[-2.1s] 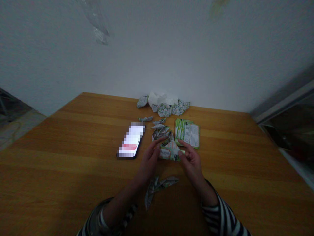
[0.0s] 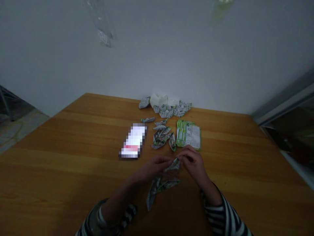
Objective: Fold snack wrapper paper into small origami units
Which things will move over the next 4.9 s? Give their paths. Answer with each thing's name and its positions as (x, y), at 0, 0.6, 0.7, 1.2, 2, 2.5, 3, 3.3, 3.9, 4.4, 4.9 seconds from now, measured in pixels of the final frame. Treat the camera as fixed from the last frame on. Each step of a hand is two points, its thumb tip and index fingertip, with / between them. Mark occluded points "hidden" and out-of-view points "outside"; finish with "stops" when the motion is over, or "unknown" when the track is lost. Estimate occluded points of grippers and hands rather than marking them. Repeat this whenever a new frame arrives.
green and white snack wrapper (small folded piece): (173, 165) (169, 155) (166, 155) (172, 155) (174, 157) (174, 161) (173, 158) (173, 156) (170, 159) (174, 156) (174, 157)
left hand: (176, 163)/(180, 167) (170, 162)/(177, 152) (166, 159)/(173, 153) (171, 158)/(176, 145) (173, 158)/(179, 146) (175, 158)/(177, 150) (169, 159)/(175, 146) (170, 160)/(177, 149) (169, 156)/(171, 153) (171, 155)/(174, 153) (173, 163)/(175, 153)
right hand: (180, 156)/(177, 158) (170, 161)/(172, 145) (170, 162)/(169, 148) (179, 156)/(175, 157) (171, 160)/(176, 151) (179, 158)/(177, 162) (176, 155)/(175, 149) (174, 156)/(173, 150) (173, 159)/(167, 154) (177, 157)/(174, 151) (178, 161)/(174, 150)

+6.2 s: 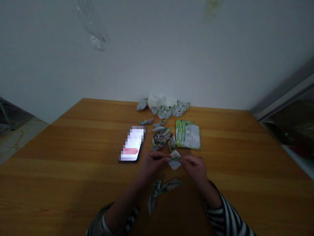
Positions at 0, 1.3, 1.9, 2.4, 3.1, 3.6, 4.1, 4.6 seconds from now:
green and white snack wrapper (small folded piece): (175, 160) (172, 163) (175, 171) (172, 168) (164, 159) (173, 157) stops
left hand: (171, 159)/(171, 157) (170, 155)/(172, 160) (173, 159)/(176, 162) (172, 158)/(171, 165) (165, 151)/(165, 146) (171, 157)/(170, 147) (166, 158)/(170, 156) (172, 156)/(171, 159)
right hand: (179, 160)/(178, 161) (172, 160)/(174, 150) (171, 164)/(170, 151) (174, 158)/(172, 151) (178, 163)/(175, 151) (179, 157)/(177, 159) (178, 159)/(178, 159) (178, 155)/(178, 159)

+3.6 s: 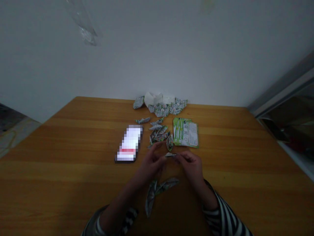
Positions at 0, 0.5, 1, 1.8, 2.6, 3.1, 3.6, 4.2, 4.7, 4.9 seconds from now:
left hand: (168, 156)/(167, 145) (164, 157)/(167, 155) (169, 154)/(168, 157) (170, 157)/(169, 157) (168, 158)/(169, 145) (170, 159)/(164, 143) (173, 164)/(169, 146) (166, 155)/(172, 147) (168, 157)/(170, 144) (167, 154)/(172, 146)
right hand: (176, 155)/(175, 158) (176, 158)/(175, 157) (175, 154)/(175, 157) (173, 153)/(172, 148) (171, 155)/(167, 146) (173, 157)/(168, 146) (171, 160)/(164, 153) (174, 158)/(171, 158) (170, 156)/(164, 154) (170, 157)/(163, 156)

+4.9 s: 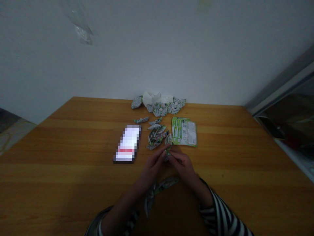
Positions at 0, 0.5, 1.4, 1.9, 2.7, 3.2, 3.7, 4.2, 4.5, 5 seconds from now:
left hand: (166, 153)/(170, 145) (169, 158)/(174, 150) (169, 158)/(173, 151) (168, 156)/(170, 154) (169, 163)/(164, 160) (166, 161)/(164, 167) (167, 161)/(169, 153) (165, 162)/(167, 162) (164, 162)/(165, 163) (165, 160)/(167, 160)
right hand: (168, 156)/(162, 156) (169, 156)/(166, 161) (169, 156)/(166, 156) (169, 156)/(166, 156) (174, 156)/(172, 155) (170, 165)/(166, 160) (172, 160)/(167, 159) (171, 163)/(170, 162) (169, 161)/(170, 163) (173, 155)/(173, 146)

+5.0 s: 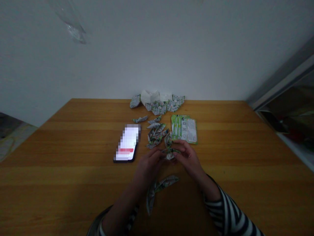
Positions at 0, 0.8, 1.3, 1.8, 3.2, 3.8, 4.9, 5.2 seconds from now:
green and white snack wrapper (small folded piece): (170, 154) (170, 157) (173, 154) (174, 154) (168, 155) (167, 157) (162, 150) (162, 150)
green and white snack wrapper with orange print: (186, 130) (186, 130) (186, 130) (186, 130) (186, 130) (186, 130) (183, 132) (160, 160)
left hand: (165, 158)/(167, 158) (168, 158)/(171, 148) (169, 161)/(173, 155) (171, 163)/(174, 153) (163, 158)/(167, 159) (165, 155)/(166, 161) (161, 149)/(161, 140) (150, 139)/(166, 145)
right hand: (173, 153)/(172, 144) (172, 158)/(170, 152) (170, 157)/(167, 153) (173, 158)/(170, 153) (169, 156)/(167, 155) (170, 155)/(167, 159) (192, 137)/(187, 135) (167, 180)/(158, 178)

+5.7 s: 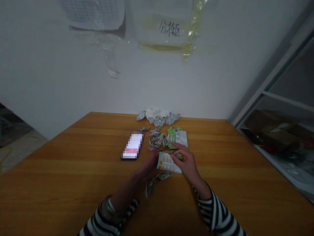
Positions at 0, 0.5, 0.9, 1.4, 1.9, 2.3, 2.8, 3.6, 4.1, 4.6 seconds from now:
left hand: (158, 145)/(174, 156) (170, 158)/(173, 161) (170, 157)/(173, 160) (166, 155)/(171, 154) (165, 156)/(171, 155) (166, 155)/(171, 155) (166, 155)/(171, 153) (165, 154)/(171, 150) (163, 154)/(170, 151) (169, 160)/(172, 150)
right hand: (172, 155)/(172, 157) (174, 158)/(174, 158) (173, 159)/(174, 158) (173, 158)/(174, 148) (183, 149)/(184, 145) (183, 150)/(183, 146) (186, 152)/(185, 148) (176, 156)/(177, 148) (177, 155)/(175, 149) (172, 161)/(169, 163)

